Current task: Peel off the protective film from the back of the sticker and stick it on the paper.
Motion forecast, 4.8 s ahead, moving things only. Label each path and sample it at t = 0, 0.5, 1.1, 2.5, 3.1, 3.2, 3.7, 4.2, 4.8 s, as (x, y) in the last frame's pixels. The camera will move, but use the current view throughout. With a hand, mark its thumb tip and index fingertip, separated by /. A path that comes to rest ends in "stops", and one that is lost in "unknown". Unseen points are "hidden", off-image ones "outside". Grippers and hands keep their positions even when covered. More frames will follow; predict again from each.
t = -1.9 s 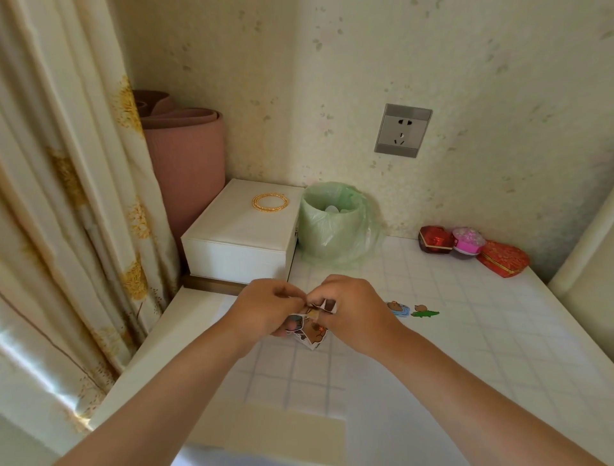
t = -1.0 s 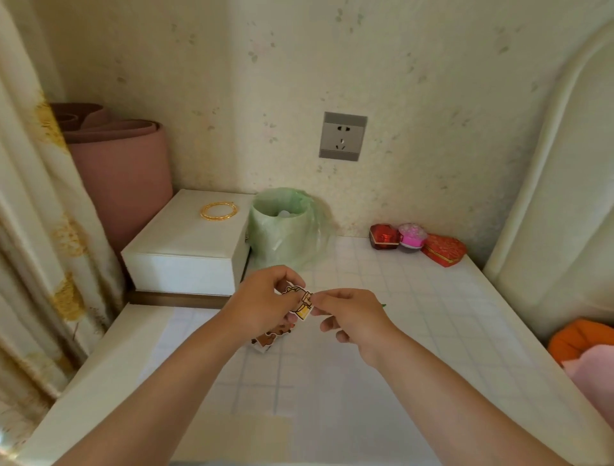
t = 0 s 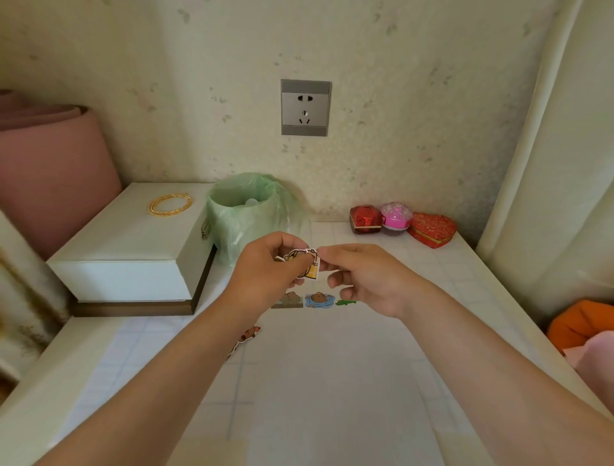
left hand: (309, 255)/(307, 252) (311, 247)/(309, 244) (311, 248)/(309, 246) (302, 243)/(305, 241) (305, 245)/(306, 243) (304, 247)/(307, 246) (301, 249)/(302, 246) (304, 256)/(308, 252) (301, 246)/(285, 234)
right hand: (317, 253)/(311, 263) (320, 242)/(316, 250) (316, 251)/(312, 258) (310, 246)/(303, 253) (311, 247)/(304, 255) (312, 246)/(305, 256) (311, 247)/(307, 259) (314, 256)/(309, 269) (313, 248)/(307, 266)

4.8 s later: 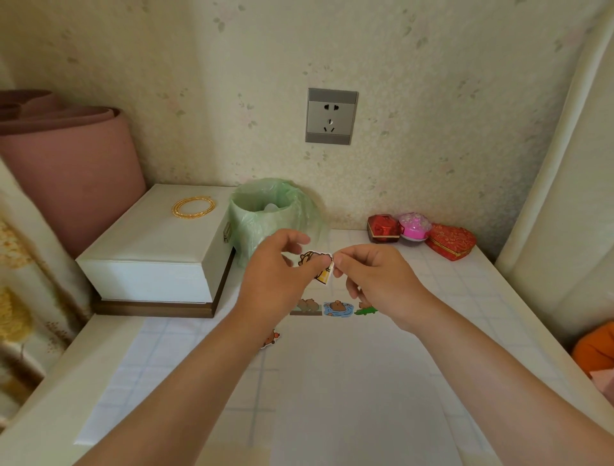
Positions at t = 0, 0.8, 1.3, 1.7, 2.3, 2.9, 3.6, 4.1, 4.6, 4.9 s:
yellow capybara sticker: (319, 267) (295, 247) (221, 226) (212, 229) (278, 262) (337, 291) (385, 274) (403, 294) (394, 317) (391, 318)
white sticker backing film: hidden (306, 249) (281, 208) (260, 201) hidden hidden hidden hidden hidden hidden
left hand: (326, 254)/(310, 241) (287, 251)/(286, 256) (204, 239)/(212, 248) (196, 238)/(200, 248) (258, 258)/(253, 266) (317, 278)/(318, 264) (368, 272)/(372, 278) (370, 319)/(376, 301) (376, 332)/(376, 298) (377, 332)/(378, 297)
right hand: (338, 256)/(332, 274) (316, 241)/(312, 256) (295, 211)/(289, 225) (275, 195)/(282, 208) (283, 235)/(283, 257) (354, 277)/(348, 291) (399, 265)/(394, 270) (416, 289)/(413, 293) (399, 309)/(409, 320) (394, 306)/(404, 318)

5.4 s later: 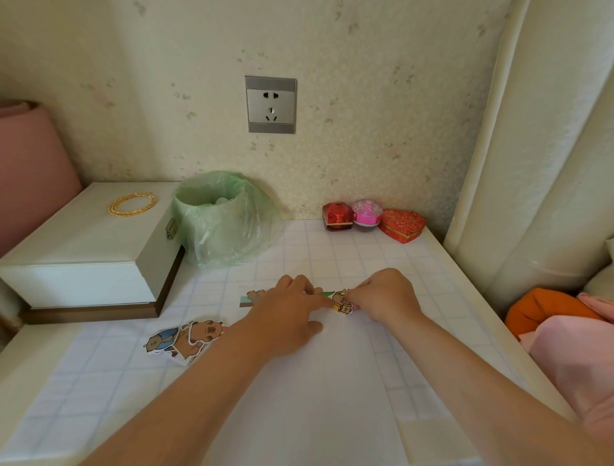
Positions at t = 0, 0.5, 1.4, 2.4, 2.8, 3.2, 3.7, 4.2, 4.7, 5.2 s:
left hand: (324, 317)/(340, 293) (328, 320)/(337, 298) (352, 327)/(349, 313) (348, 336)/(350, 317) (347, 321)/(344, 303) (352, 331)/(353, 311) (351, 335)/(349, 308) (348, 319)/(342, 287) (338, 328)/(329, 293) (338, 327)/(333, 302)
right hand: (345, 296)/(354, 301) (343, 292)/(366, 292) (361, 321)/(349, 317) (361, 312)/(344, 294) (358, 305)/(344, 294) (357, 306)/(346, 294) (366, 320)/(347, 314) (363, 315)/(346, 294) (363, 310)/(351, 300) (367, 322)/(353, 326)

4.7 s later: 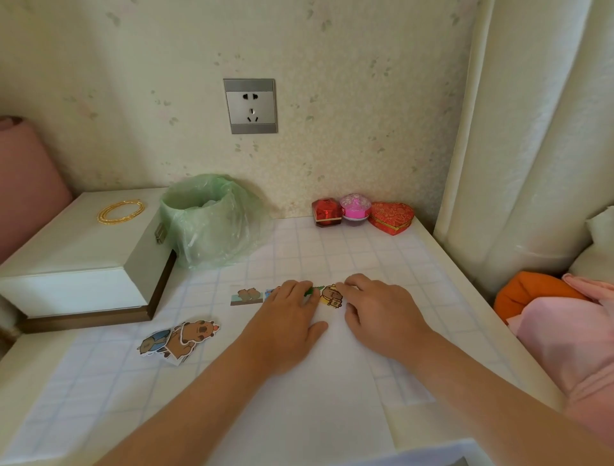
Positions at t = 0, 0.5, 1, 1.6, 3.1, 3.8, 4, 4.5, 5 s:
blue capybara sticker: (154, 342) (154, 342) (154, 342) (152, 342) (173, 285) (163, 278) stops
left hand: (326, 321)/(319, 288) (325, 320)/(323, 296) (265, 298)/(270, 284) (164, 343)/(177, 312) (189, 272)/(188, 272) (181, 264)/(181, 262) stops
right hand: (351, 302)/(341, 294) (355, 314)/(342, 319) (277, 299)/(268, 292) (195, 336)/(200, 322) (197, 270)/(196, 277) (191, 263)/(186, 273) (189, 271)/(188, 274) (197, 267)/(193, 276) (200, 268)/(193, 278)

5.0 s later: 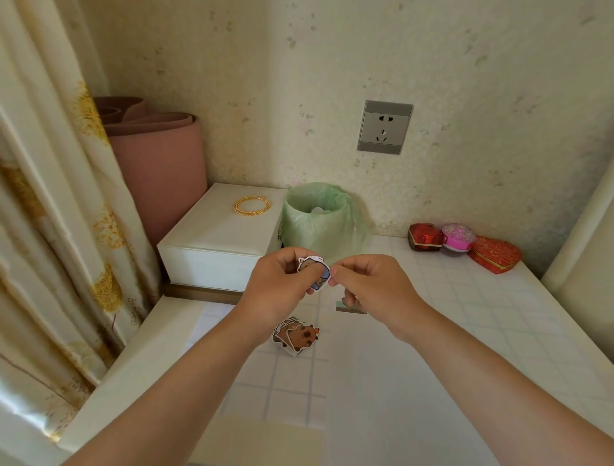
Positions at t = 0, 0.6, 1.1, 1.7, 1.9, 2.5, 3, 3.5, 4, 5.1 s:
blue capybara sticker: (315, 272) (313, 270) (318, 276) (317, 275) (317, 273) (322, 270) (317, 266) (260, 235) (249, 235) (346, 270)
white sticker backing film: hidden hidden hidden hidden hidden (329, 270) (324, 255) (320, 231) hidden hidden
left hand: (321, 265)/(322, 260) (318, 263)/(319, 258) (325, 270)/(328, 267) (324, 268)/(328, 265) (325, 268)/(326, 263) (322, 265)/(326, 266) (318, 261)/(316, 269) (251, 242)/(254, 251) (249, 246)/(256, 255) (325, 280)/(319, 286)
right hand: (335, 271)/(328, 279) (333, 268)/(328, 278) (338, 276)/(333, 290) (335, 271)/(328, 284) (337, 271)/(330, 285) (334, 262)/(327, 275) (326, 257)/(325, 270) (337, 231)/(327, 243) (329, 201)/(325, 204) (355, 271)/(353, 283)

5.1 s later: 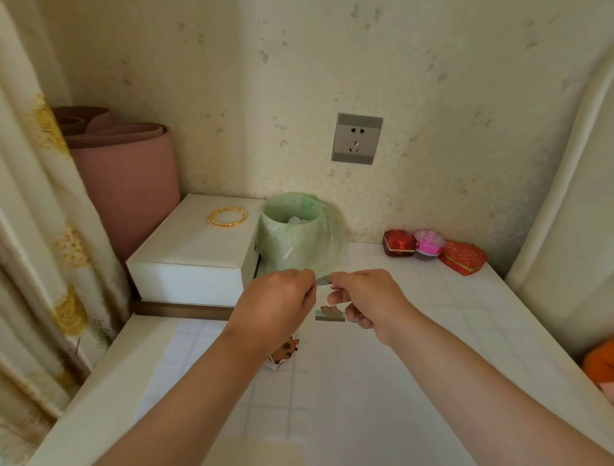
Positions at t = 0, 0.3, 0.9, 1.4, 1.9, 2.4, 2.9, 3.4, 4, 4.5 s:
blue capybara sticker: (323, 281) (346, 290) (341, 313) (335, 280) (357, 293) (339, 332) (324, 338) stops
left hand: (304, 291)/(298, 298) (337, 302)/(334, 296) (329, 295)/(336, 305) (321, 272)/(327, 278) (334, 328)/(332, 288) (330, 340)/(318, 291) (326, 374)/(318, 308) (324, 375)/(316, 308) (312, 357)/(326, 345) (318, 363)/(332, 342)
right hand: (333, 281)/(331, 293) (355, 293)/(349, 302) (344, 299)/(349, 312) (351, 275)/(347, 276) (370, 290)/(365, 299) (350, 323)/(351, 331) (325, 327)/(333, 334) (323, 333)/(330, 335) (322, 332)/(337, 331) (340, 354)/(329, 353)

